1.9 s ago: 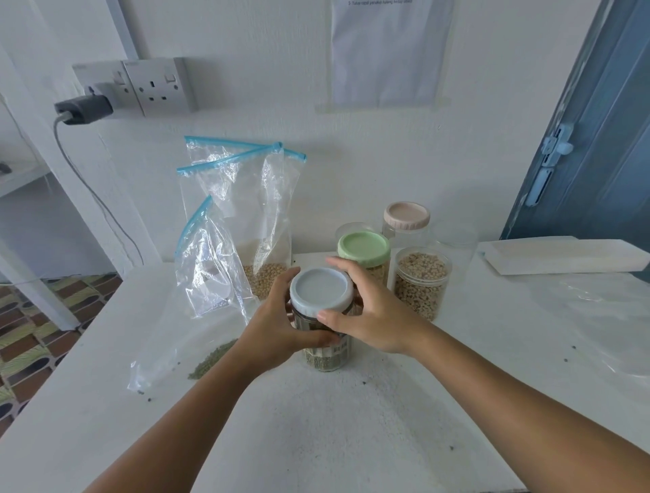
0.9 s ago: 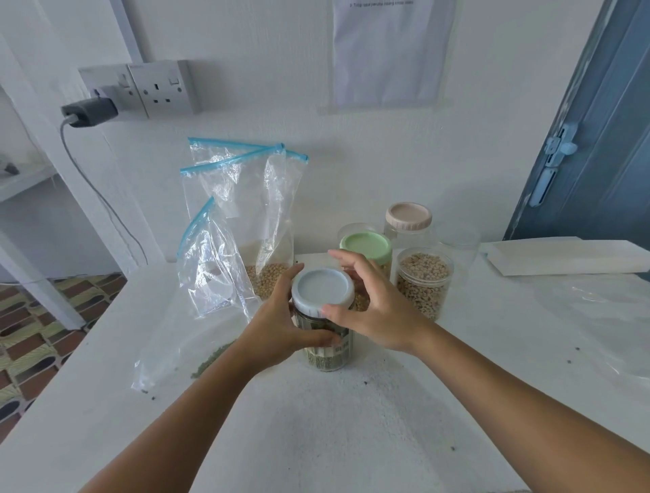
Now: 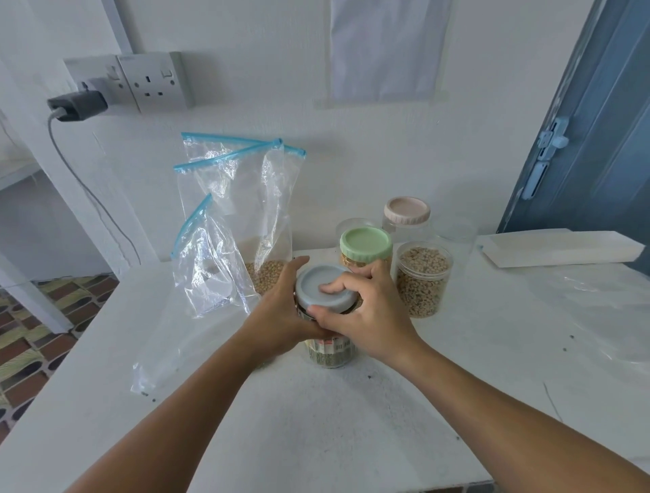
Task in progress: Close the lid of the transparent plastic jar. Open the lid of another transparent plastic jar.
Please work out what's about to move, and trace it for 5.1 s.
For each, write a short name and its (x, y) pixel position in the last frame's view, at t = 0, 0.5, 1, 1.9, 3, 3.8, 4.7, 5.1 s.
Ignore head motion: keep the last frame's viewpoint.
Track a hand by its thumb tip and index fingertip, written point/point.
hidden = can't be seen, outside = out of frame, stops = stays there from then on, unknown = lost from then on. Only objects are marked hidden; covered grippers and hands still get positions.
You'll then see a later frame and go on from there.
labelled jar of green beans: (329, 333) (347, 340) (480, 326) (493, 283) (487, 283) stops
pale blue jar lid: (326, 288) (350, 291) (492, 278) (502, 244) stops
clear plastic jar: (450, 254) (450, 254) (450, 254) (450, 254) (484, 261) (526, 306) (430, 345) (350, 346)
clear plastic lid: (455, 230) (455, 230) (455, 230) (455, 230) (486, 242) (533, 278) (433, 315) (348, 318)
left hand: (342, 337)/(315, 257) (359, 338)/(340, 276) (517, 316)/(477, 262) (529, 276)/(488, 203) (534, 256)/(499, 225) (536, 255)/(501, 225) (421, 317)/(425, 266) (360, 375)/(326, 288)
right hand: (311, 314)/(323, 289) (337, 317)/(346, 290) (489, 304)/(492, 278) (528, 221)/(514, 207) (511, 251)/(502, 237) (574, 299)/(564, 275) (475, 346)/(464, 317) (372, 350)/(363, 320)

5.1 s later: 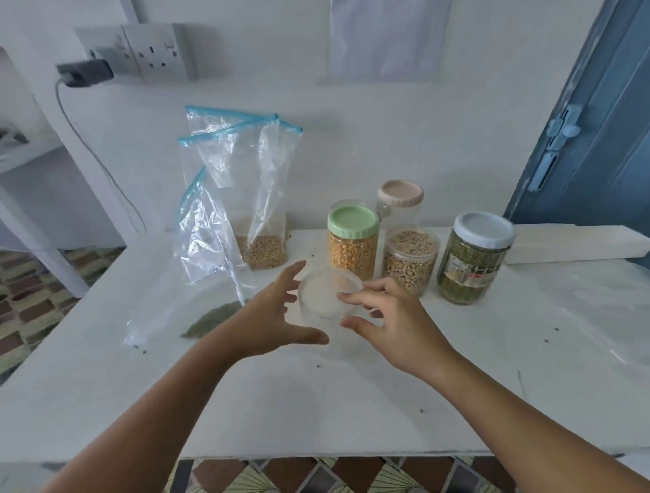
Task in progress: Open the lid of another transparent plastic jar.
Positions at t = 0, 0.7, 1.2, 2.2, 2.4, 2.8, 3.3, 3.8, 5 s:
clear plastic jar: (331, 319) (301, 316) (305, 313) stops
clear plastic lid: (330, 292) (299, 288) (300, 285) stops
left hand: (330, 342)/(308, 260) (313, 330)/(290, 261) (315, 329)/(291, 262) (321, 327)/(291, 253) (323, 325)/(288, 251) (324, 325)/(288, 252) (322, 325)/(293, 260) (322, 325)/(298, 262) (323, 325)/(301, 259)
right hand: (344, 319)/(339, 292) (283, 307)/(295, 263) (284, 313)/(302, 247) (288, 309)/(309, 256) (290, 310)/(302, 248) (283, 304)/(308, 256) (290, 305)/(285, 262) (287, 302)/(297, 262) (285, 306)/(283, 262)

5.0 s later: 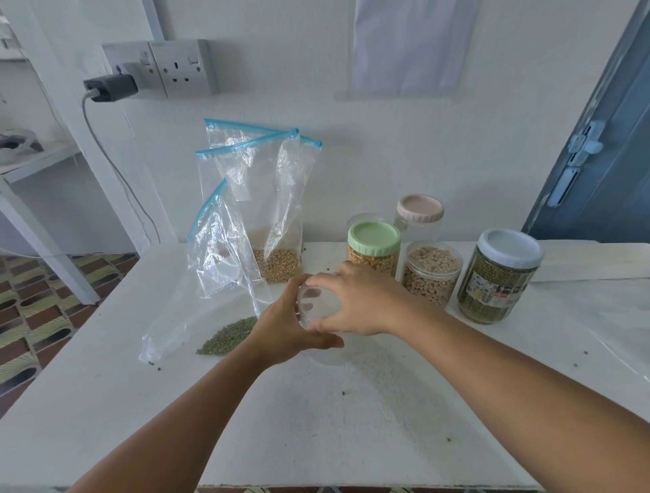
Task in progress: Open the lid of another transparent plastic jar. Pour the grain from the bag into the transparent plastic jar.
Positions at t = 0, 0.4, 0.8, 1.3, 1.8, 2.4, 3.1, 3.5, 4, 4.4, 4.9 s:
clear plastic lid: (324, 301) (324, 302) (329, 285) (399, 319) (395, 358) (395, 363) stops
zip bag of green beans: (216, 280) (216, 280) (216, 280) (216, 280) (216, 280) (216, 280) (216, 280) (209, 264) (174, 222) (189, 207) (211, 229)
left hand: (344, 346)/(322, 276) (344, 346)/(321, 278) (346, 346)/(321, 273) (346, 347)/(322, 281) (346, 347)/(319, 281) (330, 348)/(311, 284) (236, 288)/(231, 263) (215, 304)/(216, 304) (205, 306)/(201, 303) (169, 264)/(198, 265) (170, 259)/(161, 267)
right hand: (307, 326)/(303, 279) (310, 327)/(298, 286) (324, 306)/(303, 277) (414, 282)/(395, 296) (392, 339)/(378, 327) (333, 322)/(348, 274) (257, 251)/(245, 242) (241, 243)/(223, 241) (216, 202)/(198, 194) (229, 192)/(215, 181) (285, 171)/(272, 167)

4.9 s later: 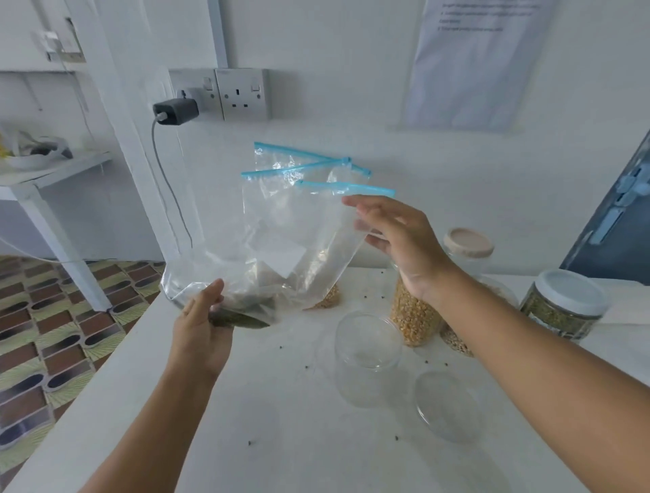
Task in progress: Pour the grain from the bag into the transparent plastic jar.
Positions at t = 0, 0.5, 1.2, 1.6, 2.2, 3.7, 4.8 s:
zip bag of green beans: (276, 259) (277, 274) (269, 263) (272, 269) (267, 236) (309, 227) (325, 214)
left hand: (223, 284)/(216, 293) (210, 300)/(201, 312) (200, 278)/(208, 279) (237, 253)/(233, 252) (210, 216)/(206, 219) (280, 186)/(272, 184) (291, 159)/(282, 155)
right hand: (360, 206)/(346, 201) (374, 212)/(346, 225) (348, 259)/(336, 247) (345, 276)/(335, 265) (360, 296)/(352, 291) (365, 298)/(356, 286) (361, 307)/(356, 296)

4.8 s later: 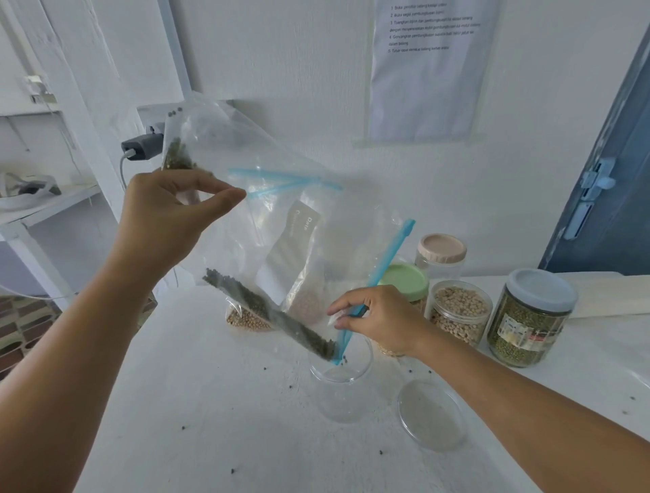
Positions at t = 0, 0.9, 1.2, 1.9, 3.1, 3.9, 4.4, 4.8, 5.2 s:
zip bag of green beans: (284, 236) (291, 239) (291, 239) (296, 232) (296, 231) (295, 212) (297, 199) (302, 204) (307, 204)
left hand: (243, 188)/(234, 184) (257, 194)/(249, 190) (259, 193)/(250, 191) (266, 179)/(257, 180) (264, 184)/(255, 182) (263, 166)/(255, 162) (267, 153)/(259, 152) (280, 157)/(272, 155) (288, 159)/(281, 158)
right hand: (335, 322)/(329, 312) (336, 322)/(327, 315) (337, 323)/(327, 315) (333, 326)/(325, 315) (335, 324)/(327, 315) (333, 313)/(325, 303) (334, 307)/(328, 299) (334, 312)/(328, 302) (336, 314)/(329, 303)

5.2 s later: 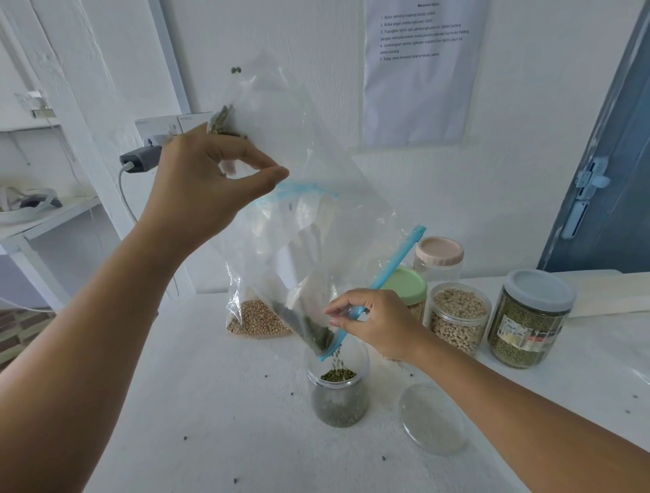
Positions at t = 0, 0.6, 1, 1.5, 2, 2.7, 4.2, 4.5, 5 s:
zip bag of green beans: (303, 211) (304, 209) (302, 205) (304, 204) (308, 206) (318, 212) (312, 214) stops
left hand: (282, 169)/(275, 168) (280, 167)/(272, 166) (277, 163)/(269, 161) (280, 159)/(273, 157) (288, 156)/(279, 156) (306, 165)/(295, 165) (296, 168)/(284, 173) (295, 171)/(282, 174) (297, 175)/(285, 178)
right hand: (335, 320)/(327, 309) (337, 317)/(330, 307) (338, 319)/(331, 307) (338, 317)/(331, 305) (338, 321)/(333, 308) (340, 329)/(337, 319) (333, 323)/(328, 320) (333, 324)/(328, 319) (337, 326)/(331, 324)

